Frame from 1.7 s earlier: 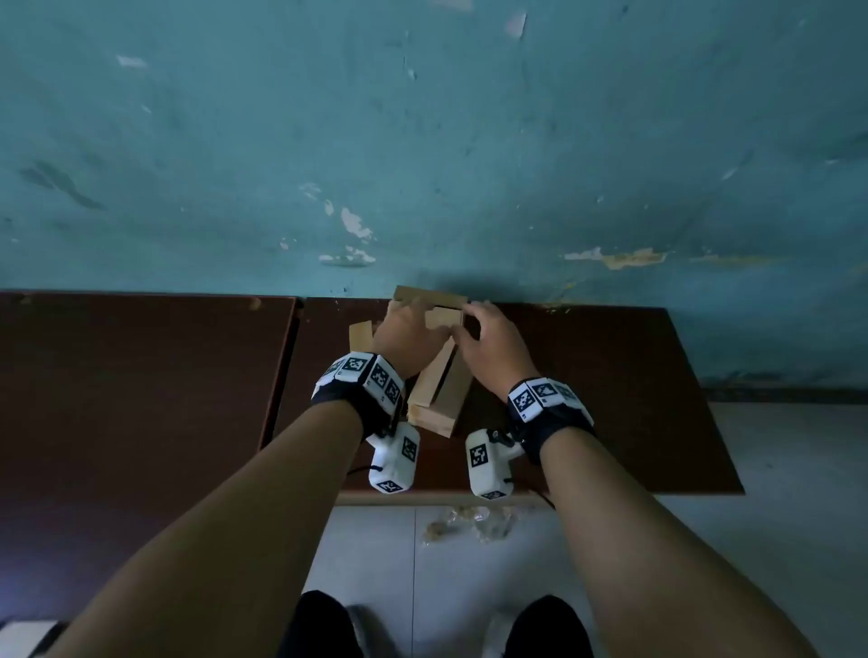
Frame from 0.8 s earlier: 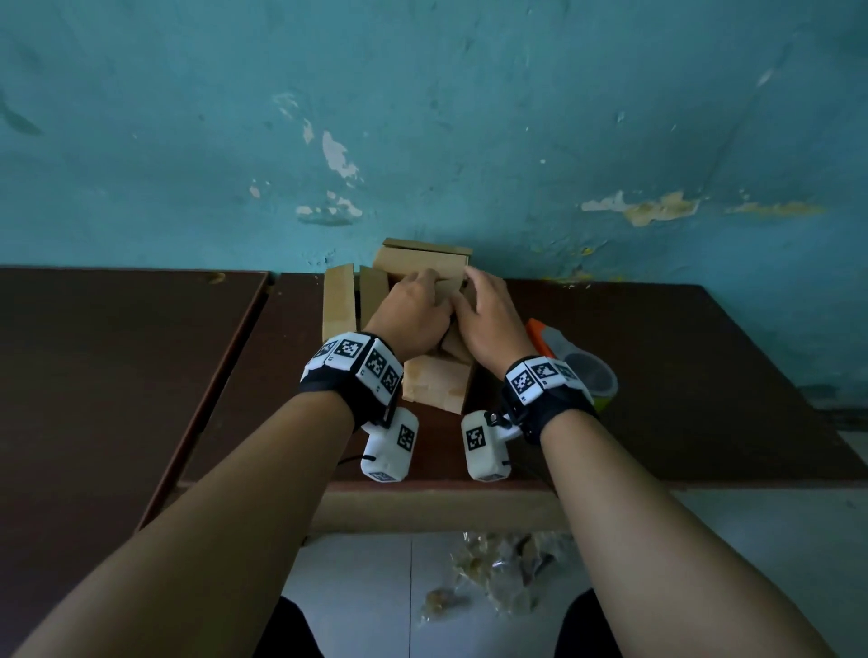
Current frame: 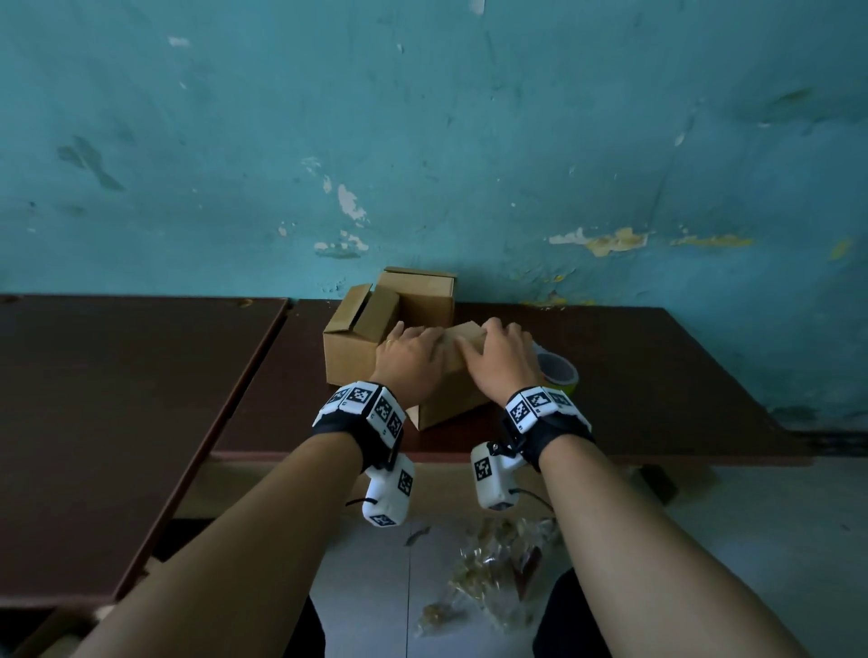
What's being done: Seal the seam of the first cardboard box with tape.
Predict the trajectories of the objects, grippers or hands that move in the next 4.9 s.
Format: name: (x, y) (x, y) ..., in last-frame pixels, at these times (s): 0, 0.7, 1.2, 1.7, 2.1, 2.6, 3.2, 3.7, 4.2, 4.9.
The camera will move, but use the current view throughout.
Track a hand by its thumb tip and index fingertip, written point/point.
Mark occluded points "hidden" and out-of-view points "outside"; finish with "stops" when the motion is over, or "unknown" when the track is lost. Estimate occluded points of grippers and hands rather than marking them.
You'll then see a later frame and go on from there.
orange tape dispenser with tape roll: (556, 369) (556, 369) (556, 369) (556, 369) (556, 369) (533, 360) (499, 273) (473, 278) (460, 299) (454, 309)
left hand: (440, 345)/(440, 332) (453, 345)/(448, 327) (453, 346)/(447, 333) (452, 345)/(448, 330) (453, 346)/(447, 329) (451, 345)/(448, 320) (449, 326)/(442, 317) (394, 268)/(418, 281) (392, 309)/(391, 298) (387, 324)/(362, 302)
right hand: (461, 338)/(486, 336) (484, 344)/(496, 348) (481, 345)/(494, 347) (482, 344)/(495, 348) (518, 340)/(513, 346) (522, 373)/(532, 376) (514, 265)/(524, 281) (474, 246)/(496, 272) (447, 270)/(476, 287) (436, 286)/(467, 297)

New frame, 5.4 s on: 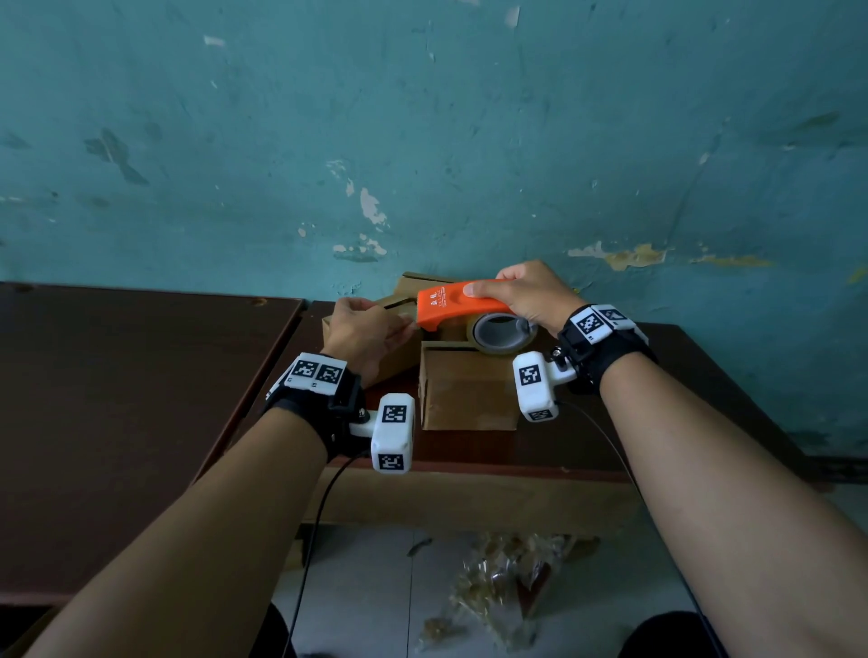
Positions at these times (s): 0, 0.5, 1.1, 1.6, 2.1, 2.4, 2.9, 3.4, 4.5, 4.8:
orange tape dispenser with tape roll: (477, 312) (489, 315) (485, 329) (484, 334) (489, 335) stops
left hand: (403, 320)/(378, 303) (379, 329)/(352, 310) (380, 357)/(371, 342) (385, 370)/(377, 360) (396, 381)/(380, 372) (404, 384)/(392, 375) (408, 387)/(408, 382) (425, 379)/(405, 384) (415, 370)/(423, 362) (462, 383)/(427, 343)
right hand: (466, 286)/(494, 300) (478, 291)/(508, 304) (470, 306)/(506, 313) stops

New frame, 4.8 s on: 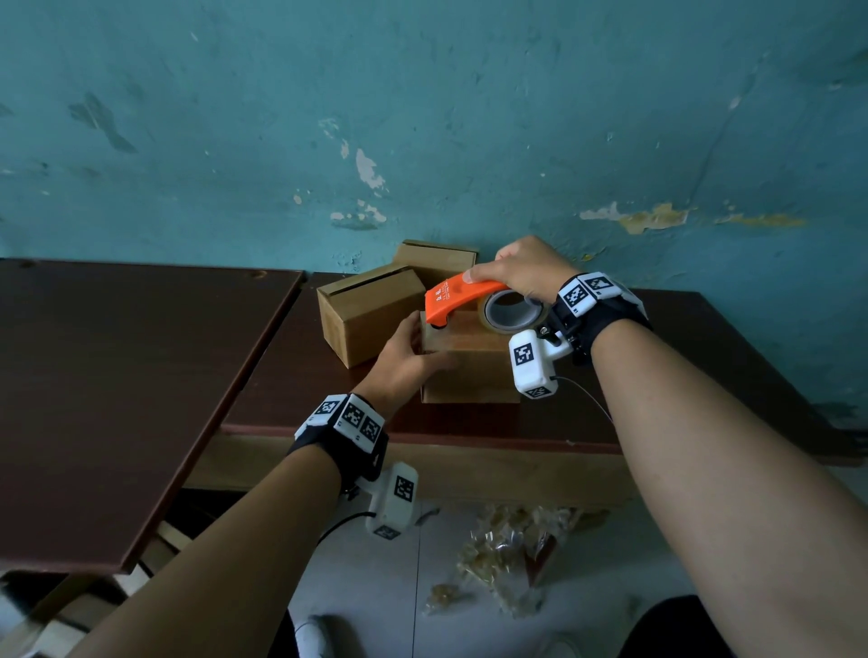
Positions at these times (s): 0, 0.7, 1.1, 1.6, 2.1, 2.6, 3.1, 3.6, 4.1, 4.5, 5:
orange tape dispenser with tape roll: (486, 298) (484, 298) (485, 299) (486, 300) (488, 301) (521, 293) (527, 296) (529, 296) stops
left hand: (460, 353)/(425, 312) (480, 343)/(437, 307) (474, 342)/(437, 310) (473, 341)/(438, 312) stops
right hand: (463, 275)/(506, 277) (462, 274)/(500, 277) (463, 272)/(505, 277) (463, 274)/(504, 282) (466, 279)/(507, 285) (501, 267)/(549, 272) (508, 271)/(552, 275) (510, 271)/(558, 276) (513, 272)/(554, 279) (515, 272)/(561, 278) (518, 272)/(564, 277)

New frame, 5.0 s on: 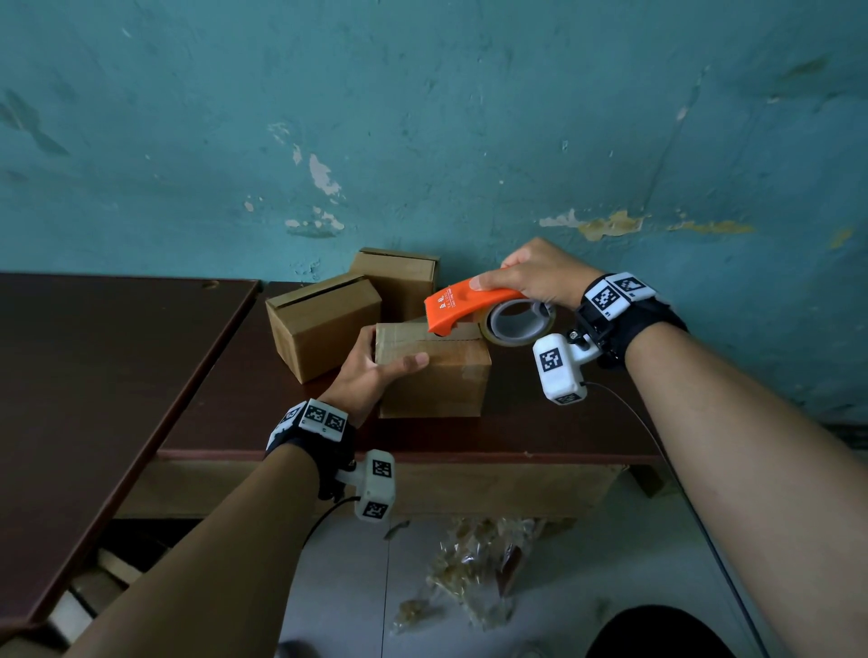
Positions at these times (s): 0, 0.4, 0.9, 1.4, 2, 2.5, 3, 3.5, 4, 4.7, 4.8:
orange tape dispenser with tape roll: (490, 308) (492, 310) (494, 310) (496, 310) (520, 308) (523, 310) (569, 316) (574, 317) (597, 329) (566, 355) (562, 359)
right hand: (472, 283)/(517, 287) (474, 282)/(518, 289) (477, 283)/(521, 290) (480, 284)/(522, 292) (503, 280)/(549, 287) (509, 284)/(546, 294) (554, 289)/(593, 302) (559, 290)/(592, 306) (580, 305)/(614, 316) (545, 338)/(582, 345) (541, 340)/(579, 347)

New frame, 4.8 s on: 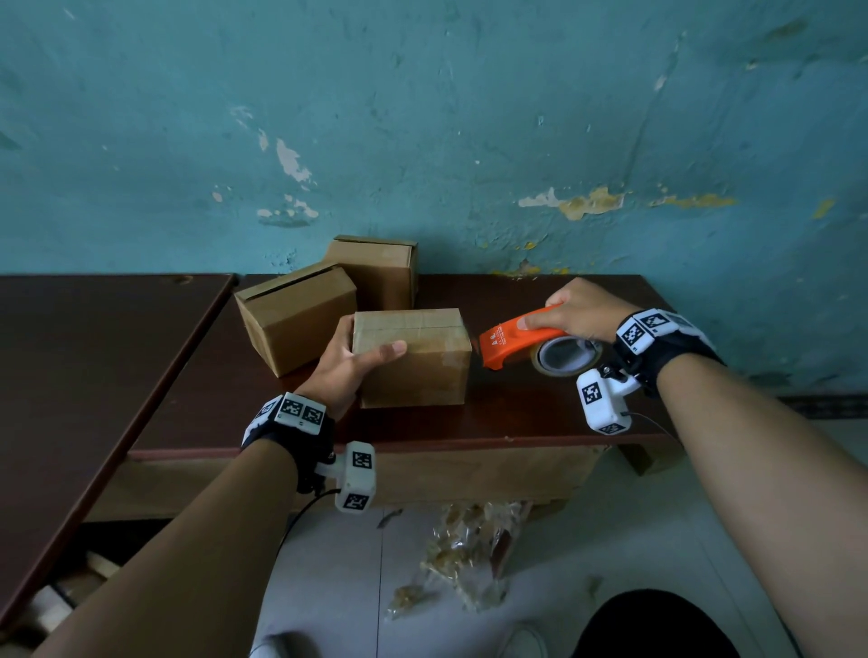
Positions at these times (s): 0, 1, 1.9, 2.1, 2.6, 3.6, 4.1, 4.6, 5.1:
orange tape dispenser with tape roll: (540, 341) (531, 356) (542, 325) (528, 336) (522, 328) (539, 339) stops
left hand: (403, 348)/(378, 313) (405, 348)/(377, 314) (402, 347)/(376, 313) (404, 348)/(376, 313) (408, 345)/(367, 306) (404, 302)/(363, 330) (363, 301)/(367, 326) (353, 309)/(354, 336) (374, 299)/(361, 285)
right hand: (519, 322)/(557, 328) (506, 324)/(545, 347) (541, 328)/(556, 340) (524, 348)/(545, 355) (514, 330)/(542, 317) (410, 309)/(481, 305) (447, 303)/(452, 325) (464, 306)/(462, 320) (462, 290)/(478, 295)

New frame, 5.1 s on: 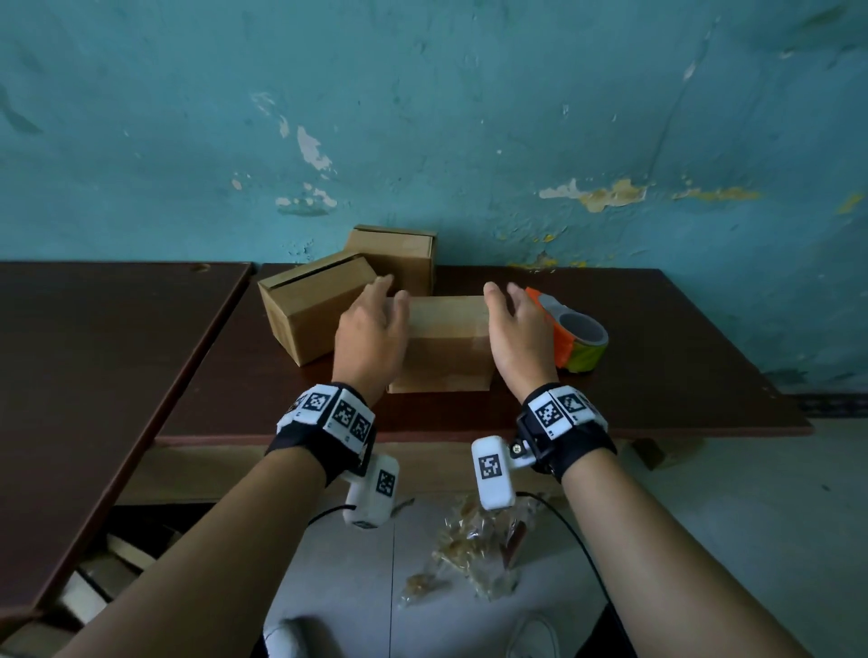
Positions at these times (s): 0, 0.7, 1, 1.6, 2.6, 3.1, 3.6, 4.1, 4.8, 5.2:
small brown cardboard box: (442, 345) (436, 344) (439, 345) (441, 343) (437, 339) (437, 338) (431, 338) stops
orange tape dispenser with tape roll: (568, 334) (568, 334) (568, 334) (568, 334) (568, 334) (568, 334) (568, 334) (568, 334) (568, 334) (548, 323)
left hand: (400, 289)/(386, 275) (435, 342)/(418, 302) (432, 347)/(407, 308) (427, 346)/(403, 301) (422, 360)/(403, 305) (418, 314)/(377, 280) (404, 320)/(381, 300) (424, 349)/(406, 302) (429, 341)/(407, 292) (411, 328)/(395, 285)
right hand: (489, 282)/(502, 287) (442, 344)/(452, 291) (446, 350)/(477, 297) (446, 345)/(481, 298) (513, 319)/(536, 292) (472, 328)/(496, 305) (459, 339)/(470, 311) (432, 357)/(457, 299) (446, 342)/(464, 292) (543, 336)/(561, 315)

